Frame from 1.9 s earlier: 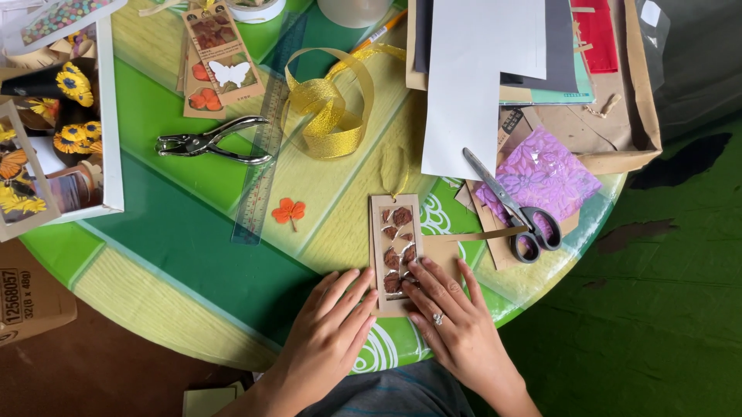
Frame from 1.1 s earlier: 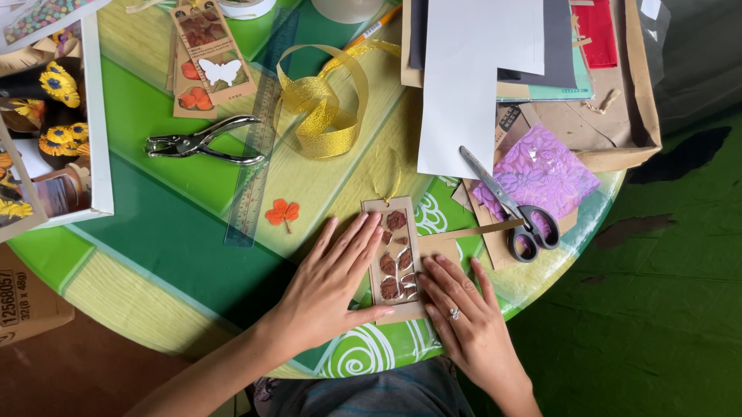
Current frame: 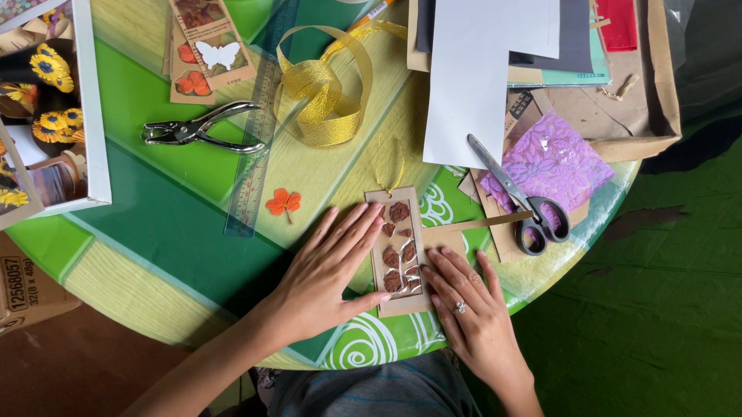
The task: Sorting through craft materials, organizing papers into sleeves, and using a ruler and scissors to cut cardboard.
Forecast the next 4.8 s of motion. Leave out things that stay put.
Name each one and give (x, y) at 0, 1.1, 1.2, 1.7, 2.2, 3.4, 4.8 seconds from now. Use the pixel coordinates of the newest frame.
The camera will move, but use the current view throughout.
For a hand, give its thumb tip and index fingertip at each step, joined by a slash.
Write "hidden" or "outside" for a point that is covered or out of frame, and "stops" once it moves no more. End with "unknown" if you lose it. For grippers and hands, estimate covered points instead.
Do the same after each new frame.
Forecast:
kraft bookmark with brown roses and gold ribbon: (397, 251) (397, 251) (397, 251) (398, 251) (398, 250) (398, 251) (394, 200)
left hand: (393, 297)/(384, 216) (393, 296)/(383, 217) (393, 296)/(383, 216) (392, 295)/(383, 217) (393, 295)/(385, 216) (393, 293)/(407, 235) (413, 283)/(401, 248)
right hand: (435, 299)/(423, 269) (430, 301)/(418, 269) (430, 301)/(418, 269) (435, 300)/(421, 269) (435, 298)/(421, 269) (434, 299)/(421, 269) (340, 263)/(332, 251)

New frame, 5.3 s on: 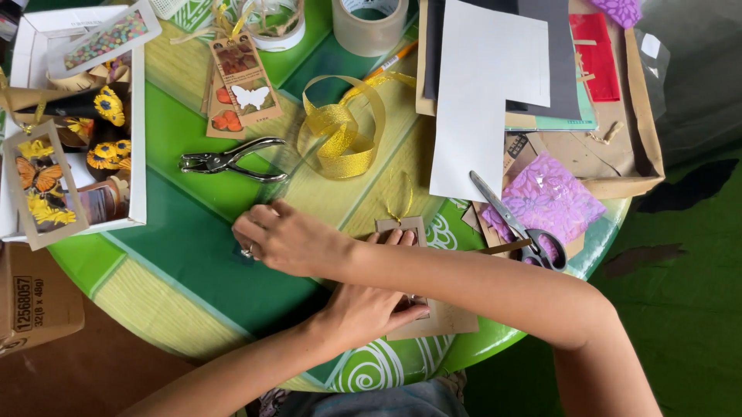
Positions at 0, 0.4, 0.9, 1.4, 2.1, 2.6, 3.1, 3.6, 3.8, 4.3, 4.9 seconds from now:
clear blue plastic ruler: (284, 154) (301, 169) (279, 161) (228, 224) (396, 260) (579, 300) (444, 345) (441, 341) (441, 338) (442, 338) (443, 325)
kraft bookmark with brown roses and gold ribbon: (405, 278) (412, 294) (413, 293) (406, 239) (409, 257) (406, 278) stops
left hand: (429, 310)/(420, 251) (429, 307)/(415, 266) (430, 309)/(419, 261) (426, 308)/(424, 245) (426, 285)/(415, 260) (422, 297)/(410, 266) (417, 288)/(419, 240) (413, 288)/(427, 247) (412, 288)/(425, 246) (412, 289)/(424, 245) (397, 303)/(397, 246)
right hand: (259, 250)/(247, 235) (272, 220)/(248, 225) (268, 231)/(240, 226) (209, 294)/(210, 299) unknown

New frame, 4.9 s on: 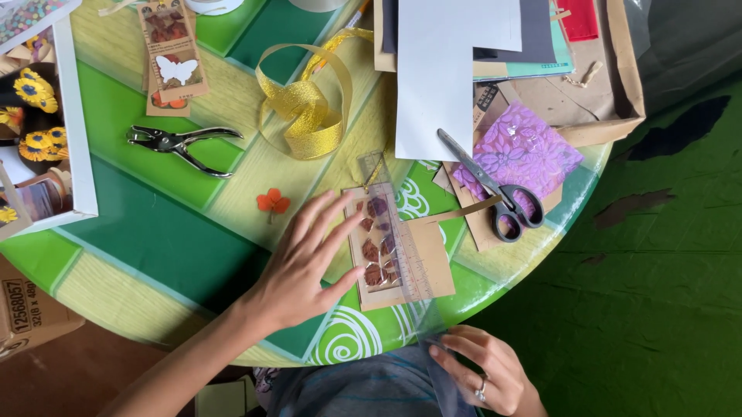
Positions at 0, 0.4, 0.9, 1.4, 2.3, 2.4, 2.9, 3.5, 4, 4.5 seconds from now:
left hand: (368, 273)/(364, 215) (371, 291)/(363, 225) (372, 290)/(366, 226) (373, 291)/(365, 227) (371, 290)/(360, 222) (371, 291)/(359, 223) (370, 291)/(359, 222) (371, 290)/(362, 221) (383, 276)/(374, 205) (377, 254)/(378, 198)
right hand: (443, 361)/(433, 347) (433, 356)/(439, 353) (427, 347)/(421, 330) (436, 353)/(418, 330) (429, 353)/(418, 331) (431, 354)/(418, 332) (428, 354)/(417, 332) (432, 356)/(412, 334) (423, 361)/(400, 335) (426, 360)/(401, 333)

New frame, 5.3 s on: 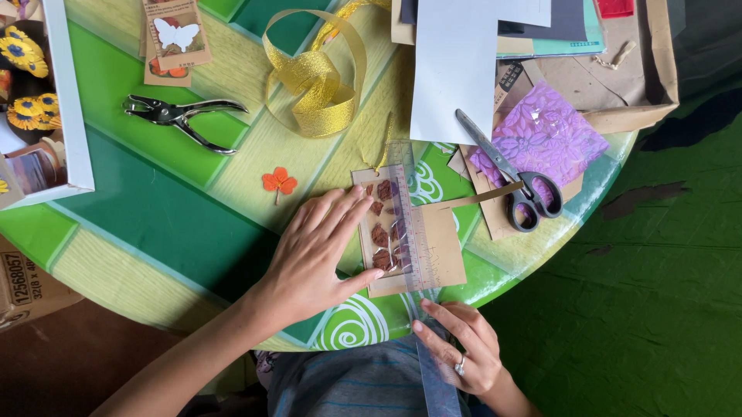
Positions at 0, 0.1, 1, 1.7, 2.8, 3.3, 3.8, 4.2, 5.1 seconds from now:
left hand: (380, 272)/(370, 197) (380, 272)/(371, 199) (381, 272)/(370, 200) (381, 272)/(370, 202) (385, 277)/(393, 195) (395, 265)/(392, 194) (404, 274)/(392, 195) stops
right hand: (437, 347)/(417, 322) (437, 347)/(417, 322) (439, 347)/(417, 323) (433, 350)/(418, 328) (432, 355)/(409, 330) (428, 359)/(408, 328) (437, 359)/(410, 329) (442, 323)/(419, 286) (381, 290)/(377, 238)

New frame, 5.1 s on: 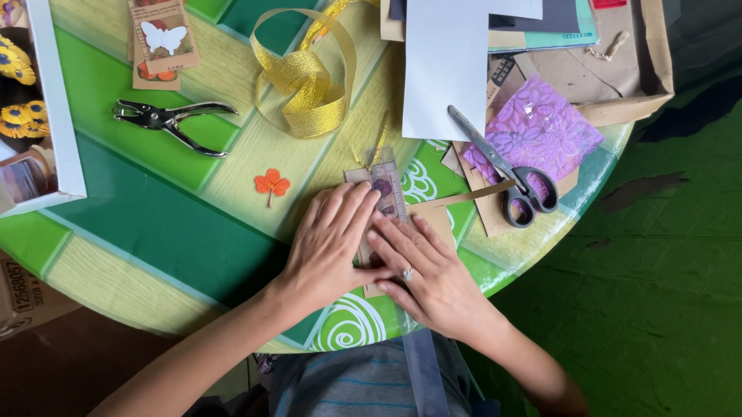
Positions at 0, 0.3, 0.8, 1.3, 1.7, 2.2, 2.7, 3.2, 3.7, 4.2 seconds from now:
left hand: (397, 273)/(381, 194) (380, 268)/(359, 191) (369, 268)/(355, 210) (359, 272)/(352, 210) (357, 274)/(350, 211) (359, 274)/(360, 216) (365, 276)/(361, 217) (365, 274)/(361, 215) (366, 272)/(361, 216) (378, 266)/(361, 221)
right hand: (375, 289)/(370, 237) (370, 283)/(363, 231) (374, 272)/(362, 229) (363, 252)/(355, 200) (362, 251)/(352, 200) (360, 273)/(354, 201) (362, 283)/(356, 201) (361, 283)/(356, 201) (362, 284)/(356, 203) (383, 292)/(380, 217)

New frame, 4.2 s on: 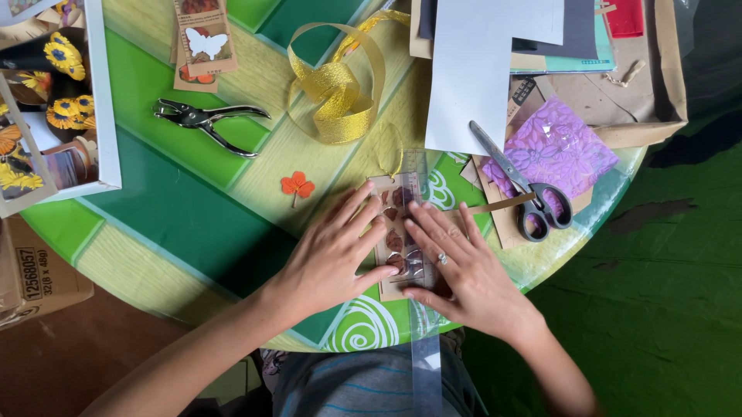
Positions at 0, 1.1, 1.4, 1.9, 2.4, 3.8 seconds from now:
clear blue plastic ruler: (423, 294) (447, 294) (447, 293) (452, 293) (449, 293) (455, 277)
left hand: (396, 270)/(381, 225) (401, 270)/(408, 217) (402, 271)/(410, 218) (406, 272)/(412, 217) (409, 284)/(411, 216) (408, 284)/(412, 217)
right hand: (399, 295)/(402, 222) (430, 291)/(434, 232) (431, 294)/(438, 232) (436, 313)/(450, 245) (484, 335)/(445, 293) (440, 342)/(462, 287)

